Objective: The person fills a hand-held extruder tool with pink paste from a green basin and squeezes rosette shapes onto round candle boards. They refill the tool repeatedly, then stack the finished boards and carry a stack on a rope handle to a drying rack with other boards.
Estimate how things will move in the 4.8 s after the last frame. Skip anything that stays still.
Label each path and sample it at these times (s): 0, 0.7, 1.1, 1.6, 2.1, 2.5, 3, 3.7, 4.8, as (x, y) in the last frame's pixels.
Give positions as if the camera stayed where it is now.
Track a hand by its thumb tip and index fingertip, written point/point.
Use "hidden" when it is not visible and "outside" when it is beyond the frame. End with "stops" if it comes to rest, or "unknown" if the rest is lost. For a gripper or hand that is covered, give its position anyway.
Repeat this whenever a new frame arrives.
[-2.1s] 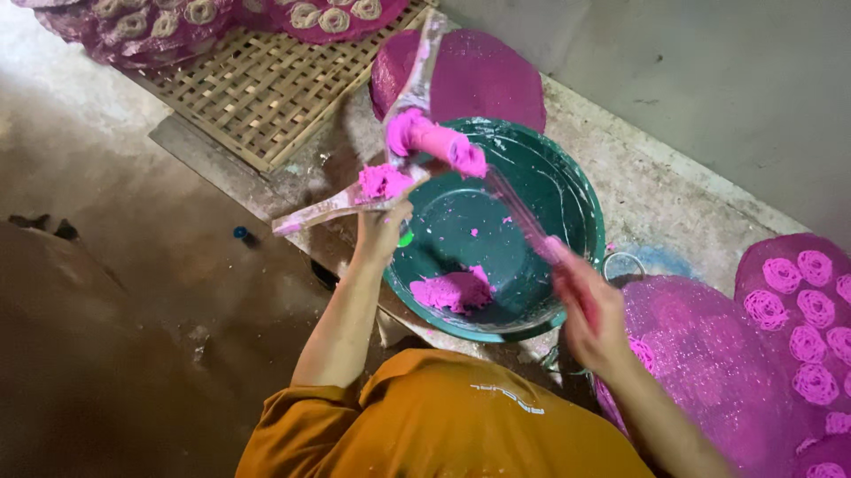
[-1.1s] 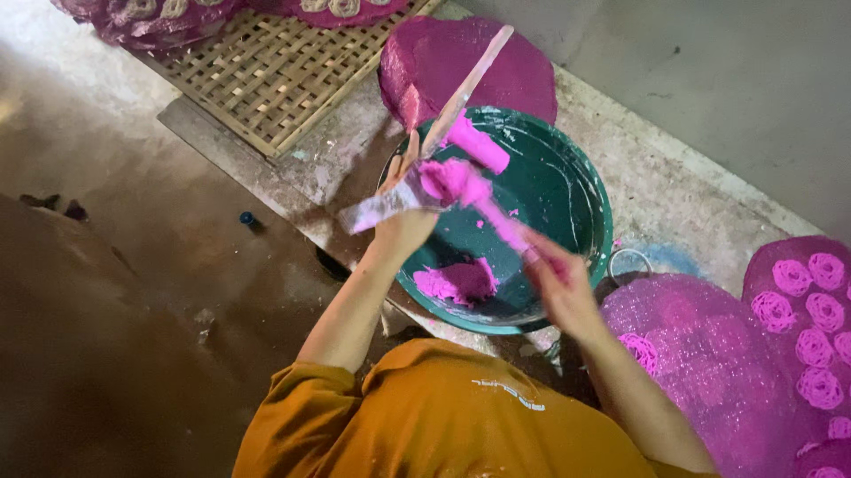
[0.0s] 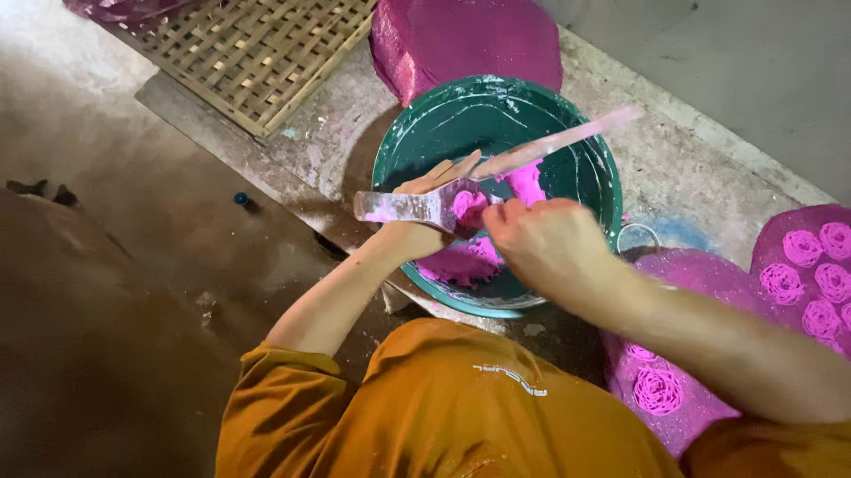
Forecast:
wooden hand-held extruder press: (472, 197) (398, 119) (670, 273) outside outside outside (745, 422) (751, 379) (736, 345)
flat wooden spatula stick: (495, 212) (472, 216) (480, 253) (490, 298) stops
round pink mesh board: (698, 352) (698, 352) (698, 352) (698, 352) (698, 352) (716, 404) stops
left hand: (475, 223)/(478, 164) (412, 151)/(378, 104) (584, 318)/(601, 300) outside/(783, 475) (736, 352)/(762, 326) (597, 329)/(589, 303) (702, 294)/(770, 301) (695, 264)/(712, 273) (655, 320)/(648, 308)
right hand: (508, 227)/(505, 223) (507, 244)/(497, 224) (778, 291)/(725, 202) outside outside outside outside/(714, 471) (805, 433)/(766, 470) (781, 408)/(753, 418)

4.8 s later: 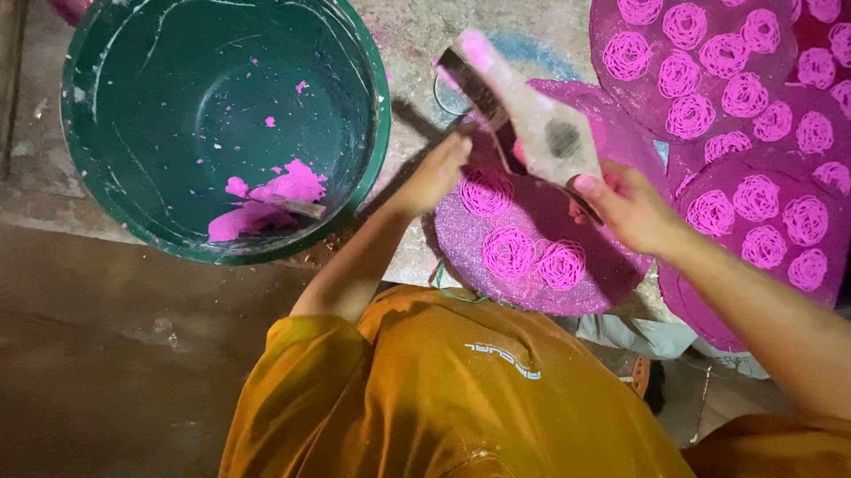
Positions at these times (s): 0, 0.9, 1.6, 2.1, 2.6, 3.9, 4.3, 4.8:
wooden hand-held extruder press: (535, 135) (555, 100) (566, 77) (577, 70) (585, 198) (589, 173) (597, 164) (631, 248)
left hand: (466, 147)/(471, 136) outside/(481, 16) outside (496, 63)/(511, 70) (488, 73)/(526, 107) (520, 107)/(553, 131) (518, 143)/(530, 156) (572, 121)/(603, 144)
right hand: (580, 180)/(574, 199) (602, 128)/(599, 181) (612, 110)/(616, 151) (616, 114)/(610, 147) (643, 222)/(622, 267) (631, 215)/(636, 238) (634, 208)/(632, 226) (686, 283)/(661, 324)

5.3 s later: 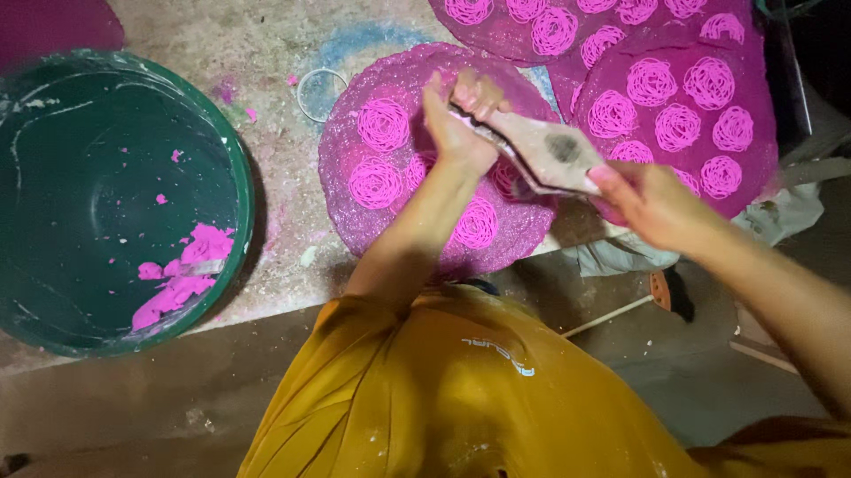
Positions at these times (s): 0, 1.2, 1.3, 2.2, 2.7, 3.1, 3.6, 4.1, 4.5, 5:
wooden hand-held extruder press: (539, 150) (589, 109) (595, 106) (632, 142) (659, 158) (641, 149) (319, 368) (76, 309) (13, 207) outside
flat wooden spatula stick: (197, 270) (197, 270) (197, 270) (197, 270) (197, 270) (197, 270) (197, 270) (197, 270) (197, 270) (165, 184)
left hand: (437, 71)/(458, 101) (506, 118)/(506, 109) (505, 134)/(501, 96) (446, 212)/(444, 196) (454, 214)/(458, 213) (458, 204)/(474, 188) (335, 348)/(340, 333) (38, 340)/(73, 322) (58, 264)/(92, 256) (46, 255)/outside
right hand: (594, 172)/(591, 178) (627, 149)/(626, 177) (638, 150)/(626, 176) (658, 205)/(612, 204) (680, 228)/(629, 216) (640, 221)/(610, 218) (391, 335)/(349, 268) (189, 286)/(186, 246) (49, 164)/outside (187, 173)/(205, 168)

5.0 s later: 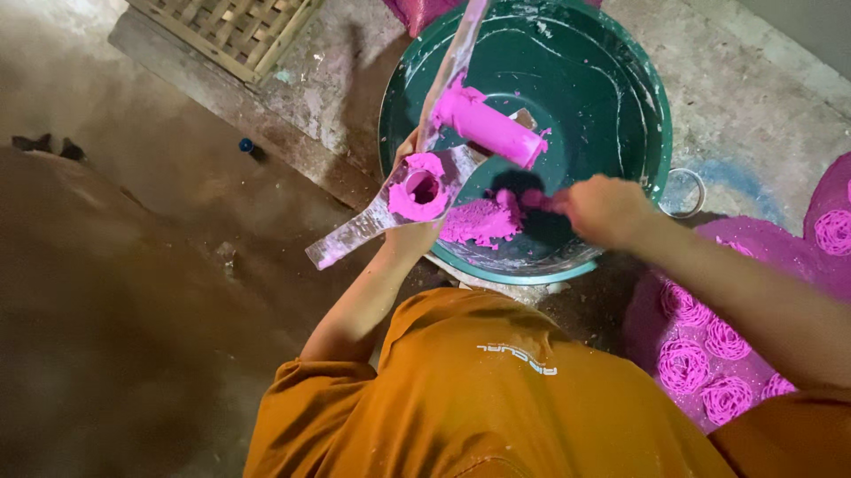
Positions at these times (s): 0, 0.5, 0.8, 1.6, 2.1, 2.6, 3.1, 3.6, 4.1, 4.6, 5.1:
wooden hand-held extruder press: (445, 153) (445, 154) (439, 137) (458, 140) (461, 103) (481, 141) (463, 156) (478, 156) (472, 153) (442, 115) (422, 109)
flat wooden spatula stick: (543, 202) (499, 228) (534, 257) (557, 202) (539, 153) (546, 183) (532, 207) (512, 203) (496, 191) (458, 138) (474, 175)
left hand: (450, 187)/(439, 163) (457, 183)/(434, 141) (449, 173)/(440, 145) (471, 173)/(455, 127) (465, 138)/(463, 102) (477, 161)/(461, 89) (464, 180)/(467, 135) (466, 186)/(467, 130) (455, 172)/(460, 109) (444, 139)/(428, 90) (431, 132)/(408, 93)
right hand: (561, 207)/(562, 207) (515, 248)/(505, 238) (569, 271)/(549, 253) (619, 225)/(607, 198) (567, 209)/(557, 167) (583, 196)/(579, 176) (624, 231)/(617, 227) (587, 235)/(575, 215) (553, 225)/(547, 208) (499, 195)/(491, 156) (502, 205)/(490, 171)

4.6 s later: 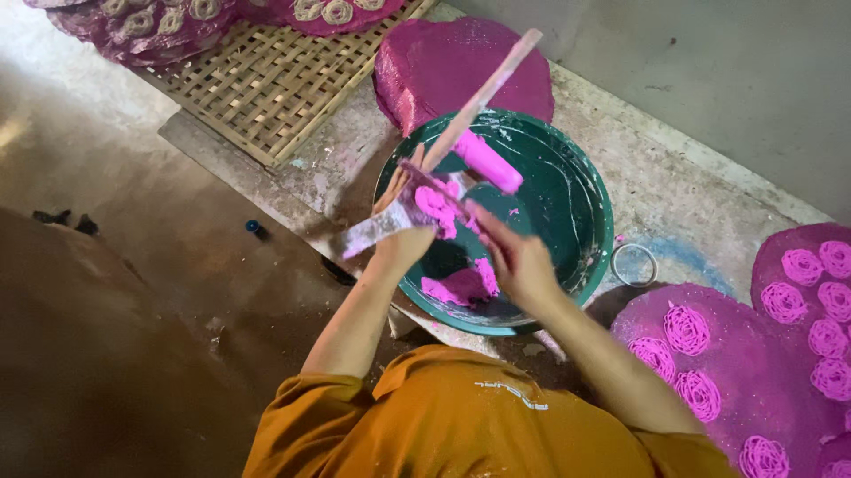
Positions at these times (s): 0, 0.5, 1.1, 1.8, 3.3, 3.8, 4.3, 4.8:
wooden hand-held extruder press: (436, 179) (419, 178) (634, 330) outside outside outside outside outside
flat wooden spatula stick: (449, 199) (462, 232) (461, 257) (459, 287) stops
round pink mesh board: (711, 385) (711, 385) (711, 385) (711, 385) (670, 414) (690, 376) (722, 403) (722, 403)
left hand: (437, 199)/(425, 160) (426, 197)/(408, 165) (567, 370)/(581, 349) outside (577, 429)/(576, 397) (616, 423)/(604, 392) (718, 351)/(749, 355) (801, 327)/outside
right hand: (485, 243)/(477, 210) (489, 256)/(477, 227) (704, 313)/(683, 256) outside outside outside outside outside

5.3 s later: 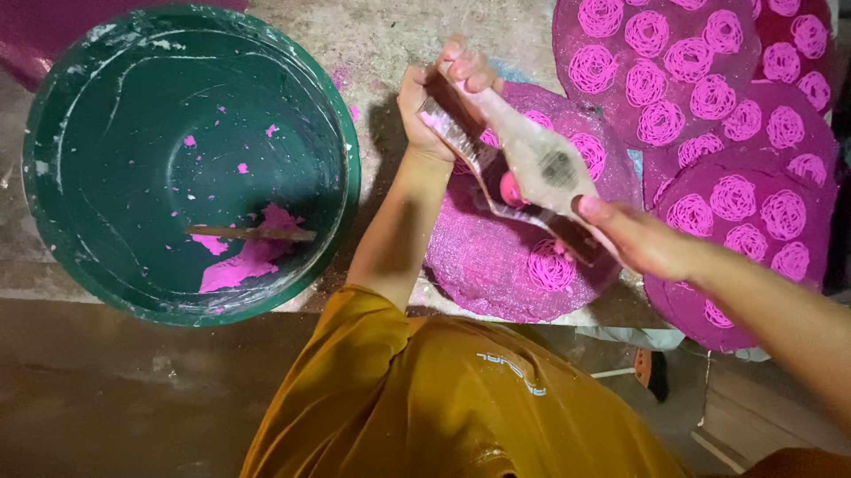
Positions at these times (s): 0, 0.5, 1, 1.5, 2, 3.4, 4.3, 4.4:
wooden hand-held extruder press: (532, 166) (534, 170) (542, 157) (579, 160) (550, 252) (564, 215) (468, 214) (471, 203)
left hand: (424, 73)/(446, 61) (427, 67)/(452, 62) (454, 85)/(498, 90) (460, 184)/(461, 138) (444, 148)/(478, 162) (479, 212)/(481, 189) (324, 142)/(365, 167) (325, 135)/(369, 157)
right hand: (595, 203)/(565, 238) (588, 207)/(566, 248) (599, 194)/(588, 223) (632, 212)/(602, 238) (605, 288)/(584, 303) (610, 265)/(596, 273) (526, 229)/(540, 261) (527, 217)/(544, 245)

